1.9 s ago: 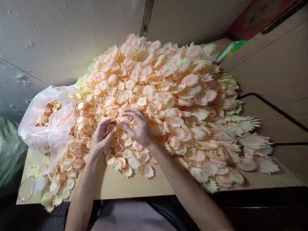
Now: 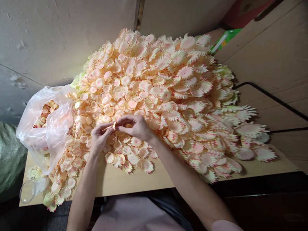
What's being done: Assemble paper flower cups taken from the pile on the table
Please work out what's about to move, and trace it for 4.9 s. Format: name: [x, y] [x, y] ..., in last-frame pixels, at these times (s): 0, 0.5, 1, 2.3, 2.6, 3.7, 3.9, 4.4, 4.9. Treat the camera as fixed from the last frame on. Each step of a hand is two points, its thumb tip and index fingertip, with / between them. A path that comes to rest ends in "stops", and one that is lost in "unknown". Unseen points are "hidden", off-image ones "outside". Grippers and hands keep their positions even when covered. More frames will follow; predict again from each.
left hand: [113, 129]/[112, 125] [113, 128]/[112, 126] [113, 129]/[112, 127] [114, 130]/[112, 128] [114, 130]/[113, 129] [114, 130]/[111, 129] [113, 128]/[111, 129] [114, 130]/[113, 132] [113, 130]/[111, 128]
right hand: [116, 129]/[115, 125] [115, 134]/[117, 127] [115, 133]/[117, 127] [117, 134]/[118, 127] [117, 134]/[118, 127] [116, 132]/[120, 127] [116, 131]/[122, 126] [116, 131]/[126, 124] [116, 132]/[120, 126]

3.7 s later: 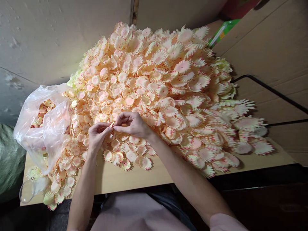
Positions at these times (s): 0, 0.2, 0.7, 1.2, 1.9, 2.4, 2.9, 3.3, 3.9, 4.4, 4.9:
right hand: [113, 130]/[117, 125] [113, 129]/[119, 124] [113, 129]/[123, 122] [113, 130]/[117, 124] [114, 130]/[116, 124] [114, 130]/[116, 124] [114, 131]/[117, 124] [114, 130]/[118, 124] [116, 131]/[120, 125] [116, 131]/[114, 130] [117, 131]/[122, 124]

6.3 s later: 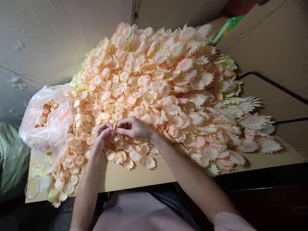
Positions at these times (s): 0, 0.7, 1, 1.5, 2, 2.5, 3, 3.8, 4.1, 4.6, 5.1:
small paper flower cup stack: [114, 128] [116, 129] [116, 131] [115, 130] [105, 126] [108, 128] hidden hidden hidden hidden hidden
red-edged paper flower cup stack: hidden hidden hidden hidden hidden hidden hidden [120, 138] [114, 126] [109, 124] [101, 122]
left hand: [111, 129]/[112, 131] [114, 127]/[114, 133] [116, 128]/[115, 135] [110, 126]/[109, 134] [102, 123]/[101, 129] [103, 123]/[104, 128] [86, 119]/[100, 127] [103, 127]/[107, 123] [111, 130]/[110, 125] [107, 127]/[104, 124] [99, 124]/[97, 121]
right hand: [115, 134]/[117, 135] [115, 131]/[118, 134] [116, 134]/[122, 138] [117, 134]/[123, 139] [116, 131]/[119, 136] [112, 131]/[119, 125] [71, 134]/[71, 135] [121, 143]/[120, 134] [116, 131]/[116, 122] [128, 146]/[122, 140] [139, 139]/[131, 143]

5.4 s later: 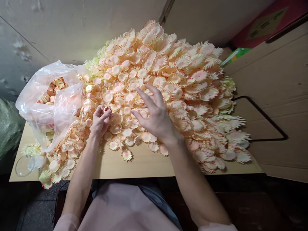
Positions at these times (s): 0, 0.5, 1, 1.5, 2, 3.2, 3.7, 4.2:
red-edged paper flower cup stack: [106, 111] [114, 118] [118, 113] [117, 114] [114, 113] [120, 113] [124, 114] [125, 115]
left hand: [111, 112]/[104, 110] [118, 124]/[113, 113] [119, 117]/[118, 109] [116, 115]/[115, 109] [117, 118]/[113, 112] [119, 115]/[118, 110] [126, 122]/[123, 110] [126, 124]/[124, 110]
right hand: [134, 110]/[134, 89] [117, 123]/[109, 114] [123, 123]/[119, 105] [117, 121]/[113, 111] [128, 113]/[124, 105] [124, 120]/[125, 112] [128, 115]/[127, 110] [128, 115]/[128, 110]

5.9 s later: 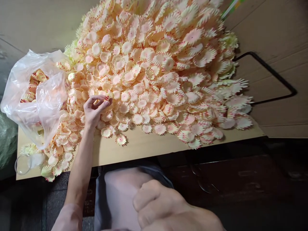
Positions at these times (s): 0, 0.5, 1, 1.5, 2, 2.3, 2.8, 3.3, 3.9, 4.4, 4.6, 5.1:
left hand: [109, 104]/[103, 103] [110, 105]/[103, 102] [109, 106]/[102, 98] [107, 106]/[105, 105] [107, 106]/[106, 106] [107, 105]/[107, 106] [107, 104]/[108, 105] [108, 103]/[109, 104] [107, 104]/[108, 105] [108, 105]/[108, 106] [108, 105]/[108, 106] [106, 102]/[106, 105]

